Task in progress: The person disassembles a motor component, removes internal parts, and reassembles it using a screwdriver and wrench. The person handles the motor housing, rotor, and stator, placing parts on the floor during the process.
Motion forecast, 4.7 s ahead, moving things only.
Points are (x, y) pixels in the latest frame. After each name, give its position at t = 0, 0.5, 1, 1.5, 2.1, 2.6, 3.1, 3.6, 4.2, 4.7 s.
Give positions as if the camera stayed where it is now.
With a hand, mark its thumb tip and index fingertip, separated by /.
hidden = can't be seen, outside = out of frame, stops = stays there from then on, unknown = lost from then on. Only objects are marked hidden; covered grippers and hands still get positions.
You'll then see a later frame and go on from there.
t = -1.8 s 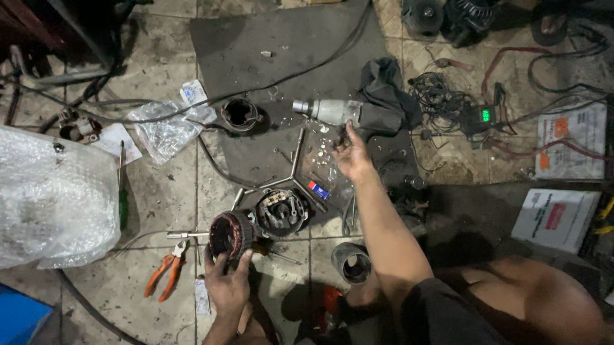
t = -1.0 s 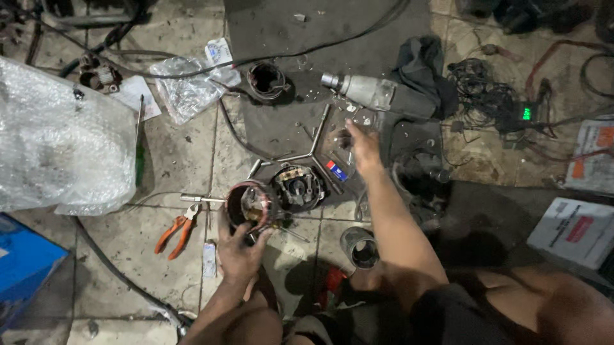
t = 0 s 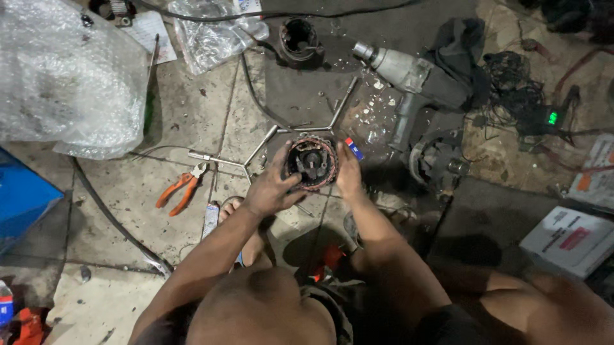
left hand: (307, 195)/(303, 178) (314, 192)/(309, 173) (309, 192)/(306, 174) (309, 193)/(305, 176) (311, 192)/(306, 175) (313, 192)/(303, 169) (326, 192)/(309, 135) (320, 194)/(307, 138) (318, 198)/(305, 143) (317, 197)/(313, 146)
right hand: (339, 134)/(333, 130) (337, 127)/(324, 132) (329, 129)/(322, 128) (326, 130)/(321, 132) (326, 129)/(319, 131) (321, 152)/(321, 133) (323, 167)/(325, 135) (310, 169)/(323, 132) (312, 197)/(319, 140) (319, 201)/(324, 144)

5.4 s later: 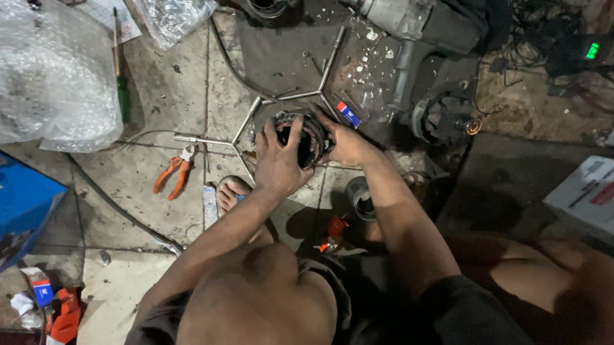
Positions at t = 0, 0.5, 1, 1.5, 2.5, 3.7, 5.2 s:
copper-wound stator ring: (296, 141) (295, 139) (294, 144) (298, 143) (346, 157) (364, 223) (381, 215)
grey metal motor housing: (302, 136) (302, 136) (297, 138) (302, 138) (340, 110) (356, 178) (365, 173)
left hand: (311, 171)/(299, 116) (316, 169)/(299, 112) (313, 167)/(300, 116) (312, 170)/(304, 120) (313, 186)/(304, 75) (374, 254)/(314, 141) (367, 262)/(334, 174)
right hand: (319, 166)/(313, 106) (318, 166)/(314, 106) (314, 165)/(308, 111) (313, 170)/(309, 115) (369, 173)/(381, 88) (384, 206)/(385, 146) (402, 198)/(405, 144)

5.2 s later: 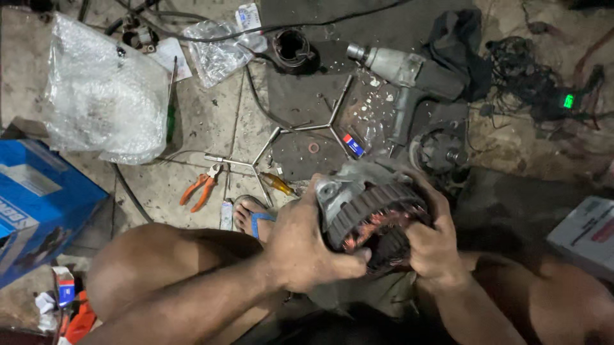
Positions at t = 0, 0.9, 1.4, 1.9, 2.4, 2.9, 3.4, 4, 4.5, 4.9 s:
copper-wound stator ring: (378, 226) (380, 214) (364, 195) (372, 198) (375, 196) (371, 197) (359, 207) (341, 206) (335, 204) (347, 197)
grey metal motor housing: (365, 190) (372, 202) (360, 187) (369, 192) (370, 190) (360, 187) (337, 196) (322, 197) (317, 194) (334, 186)
left hand: (364, 261)/(338, 188) (339, 218)/(342, 187) (333, 205)/(343, 167) (336, 193)/(364, 194) (339, 195)/(359, 192) (346, 209)/(339, 170) (355, 225)/(327, 190) (342, 225)/(321, 189) (334, 225)/(313, 195) (327, 214)/(314, 179)
right hand: (397, 213)/(400, 169) (378, 293)/(423, 174) (375, 266)/(409, 164) (358, 268)/(417, 167) (367, 268)/(411, 162) (379, 229)/(406, 158) (364, 195)/(378, 165) (348, 205)/(365, 172) (345, 203)/(361, 174) (368, 189)/(385, 159)

